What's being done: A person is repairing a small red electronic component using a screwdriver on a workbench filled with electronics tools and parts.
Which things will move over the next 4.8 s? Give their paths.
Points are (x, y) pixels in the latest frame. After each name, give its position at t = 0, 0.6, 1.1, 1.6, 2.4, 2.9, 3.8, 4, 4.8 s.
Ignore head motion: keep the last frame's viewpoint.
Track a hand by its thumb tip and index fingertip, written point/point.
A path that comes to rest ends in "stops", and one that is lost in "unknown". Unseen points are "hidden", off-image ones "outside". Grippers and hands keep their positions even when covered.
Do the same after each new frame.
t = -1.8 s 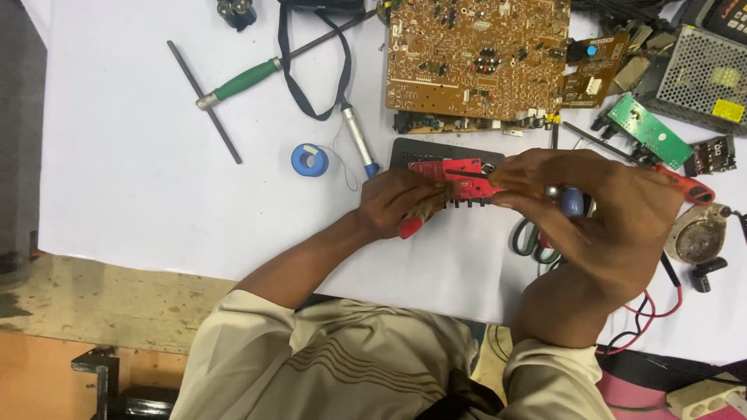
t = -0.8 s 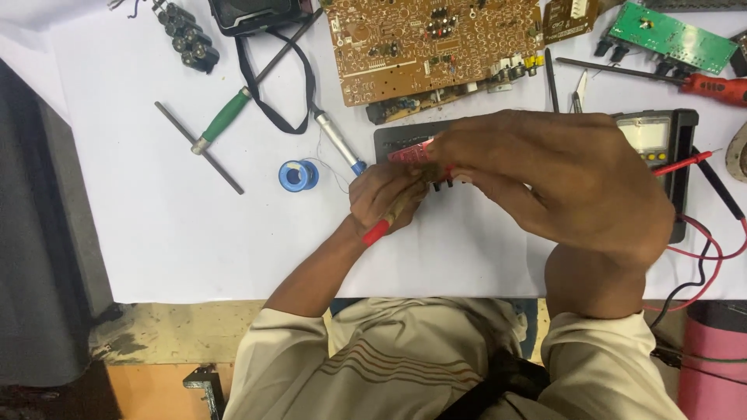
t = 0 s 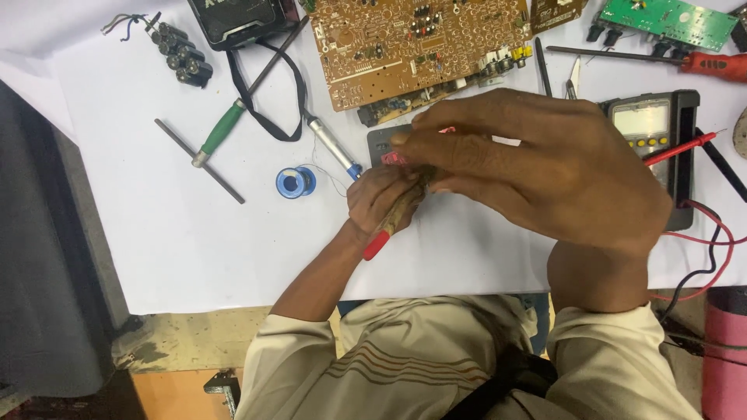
small wooden brush with red-tipped handle: (396, 215) (394, 220) (390, 210) (382, 201) (374, 201) (383, 207) (396, 209) (394, 205) (409, 187)
amber-handled screwdriver: hidden hidden hidden hidden (439, 142) (433, 157) (436, 147) (430, 155) (439, 136)
left hand: (416, 193)/(410, 180) (421, 190)/(411, 180) (415, 180)/(405, 177) (399, 173)/(406, 171) (398, 181)/(392, 170) (404, 196)/(400, 181) (406, 182)/(398, 176) stops
right hand: (432, 174)/(407, 146) (455, 153)/(427, 134) (427, 168)/(399, 129) (440, 137)/(407, 106) (432, 144)/(419, 109) (423, 158)/(407, 127) (421, 145)/(409, 113) (418, 164)/(404, 124) (430, 132)/(417, 101)

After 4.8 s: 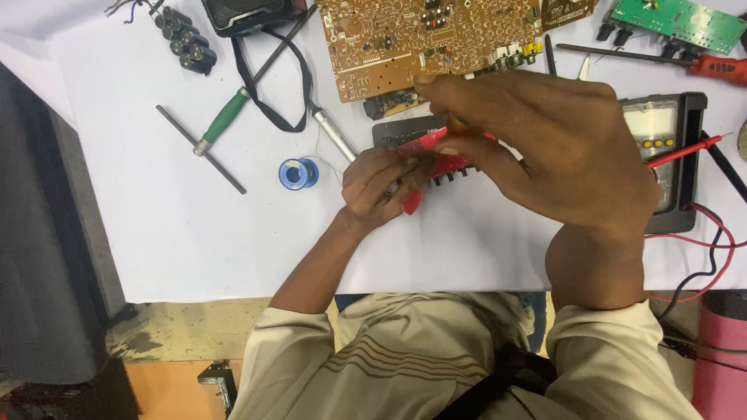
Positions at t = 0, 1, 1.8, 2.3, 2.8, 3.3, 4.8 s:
small wooden brush with red-tipped handle: (416, 182) (405, 174) (414, 176) (420, 183) (418, 186) (430, 194) (428, 193)
amber-handled screwdriver: (455, 128) (436, 151) (435, 134) (449, 130) (453, 137) (460, 132) (446, 137)
left hand: (413, 176)/(406, 165) (414, 167)/(400, 162) (408, 175)/(400, 165) (422, 182)/(408, 168) (422, 182)/(410, 169) (423, 184)/(422, 173) (425, 181)/(416, 177)
right hand: (445, 124)/(435, 92) (424, 160)/(410, 123) (441, 129)/(420, 100) (466, 122)/(434, 91) (468, 131)/(435, 102) (473, 125)/(444, 78) (448, 135)/(427, 98)

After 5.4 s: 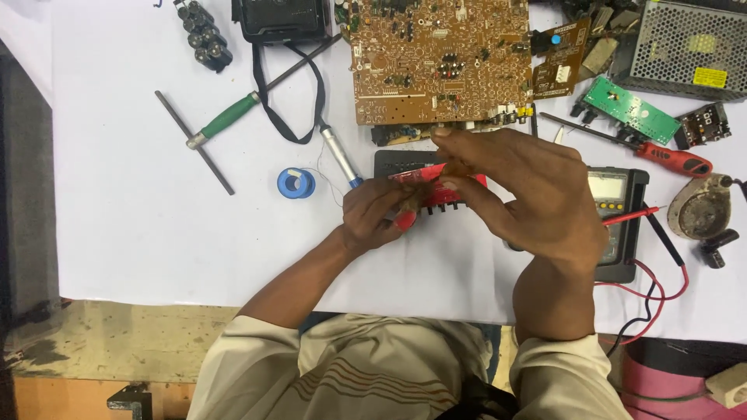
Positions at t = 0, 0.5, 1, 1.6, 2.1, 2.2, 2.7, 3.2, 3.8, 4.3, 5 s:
small wooden brush with red-tipped handle: (413, 205) (409, 198) (410, 197) (407, 194) (414, 201) (414, 199) (421, 217) (432, 228) (430, 228) (425, 231) (403, 199)
amber-handled screwdriver: (449, 171) (456, 164) (451, 162) (449, 160) (474, 151) (474, 152) (471, 164) (471, 168) (482, 168) (464, 175) (462, 172)
left hand: (412, 207)/(402, 194) (411, 197)/(401, 189) (409, 198)/(400, 186) (409, 197)/(399, 184) (412, 199)/(404, 189) (413, 199)/(406, 185) (416, 205)/(414, 196) (431, 213)/(424, 201) (430, 214)/(424, 203) (424, 213)/(420, 207) (403, 195)/(396, 186)
right hand: (451, 168)/(443, 139) (450, 172)/(454, 130) (451, 169)/(454, 127) (452, 168)/(458, 128) (480, 152)/(490, 111) (483, 152)/(491, 112) (482, 161)/(488, 127) (480, 163)/(476, 128) (490, 166)/(480, 140) (470, 171)/(455, 152) (472, 171)/(463, 148)

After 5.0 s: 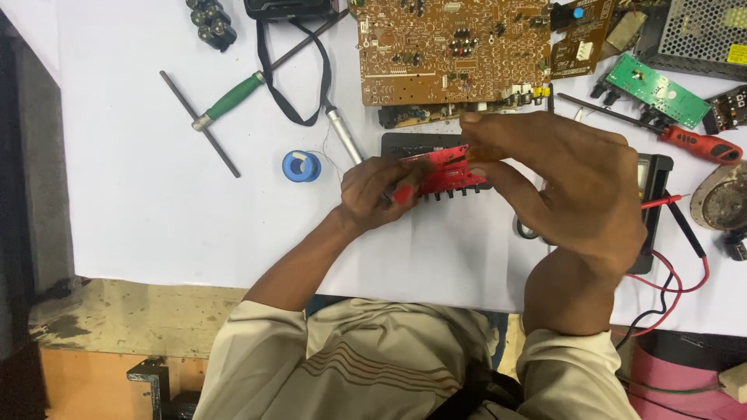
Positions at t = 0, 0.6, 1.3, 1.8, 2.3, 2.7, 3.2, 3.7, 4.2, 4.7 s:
small wooden brush with red-tipped handle: (410, 183) (406, 189) (419, 195) (416, 190) (418, 188) (418, 189) (418, 197) (419, 204) (423, 204) (426, 212)
amber-handled screwdriver: (470, 155) (465, 161) (465, 153) (469, 148) (472, 144) (476, 143) (488, 143) (492, 139) (494, 149) (499, 149)
left hand: (410, 179)/(402, 170) (409, 179)/(403, 173) (421, 188)/(409, 180) (419, 193)/(408, 173) (419, 184)/(408, 172) (415, 178)/(412, 168) (418, 181)/(414, 173) (420, 181)/(418, 175) (421, 185)/(421, 176) (432, 195)/(427, 186)
right hand: (481, 154)/(472, 129) (472, 165)/(467, 133) (475, 147)/(459, 130) (469, 142)/(465, 116) (486, 136)/(472, 115) (504, 135)/(475, 115) (495, 135)/(488, 110) (497, 129)/(492, 100) (505, 140)/(495, 108) (502, 137)/(496, 102)

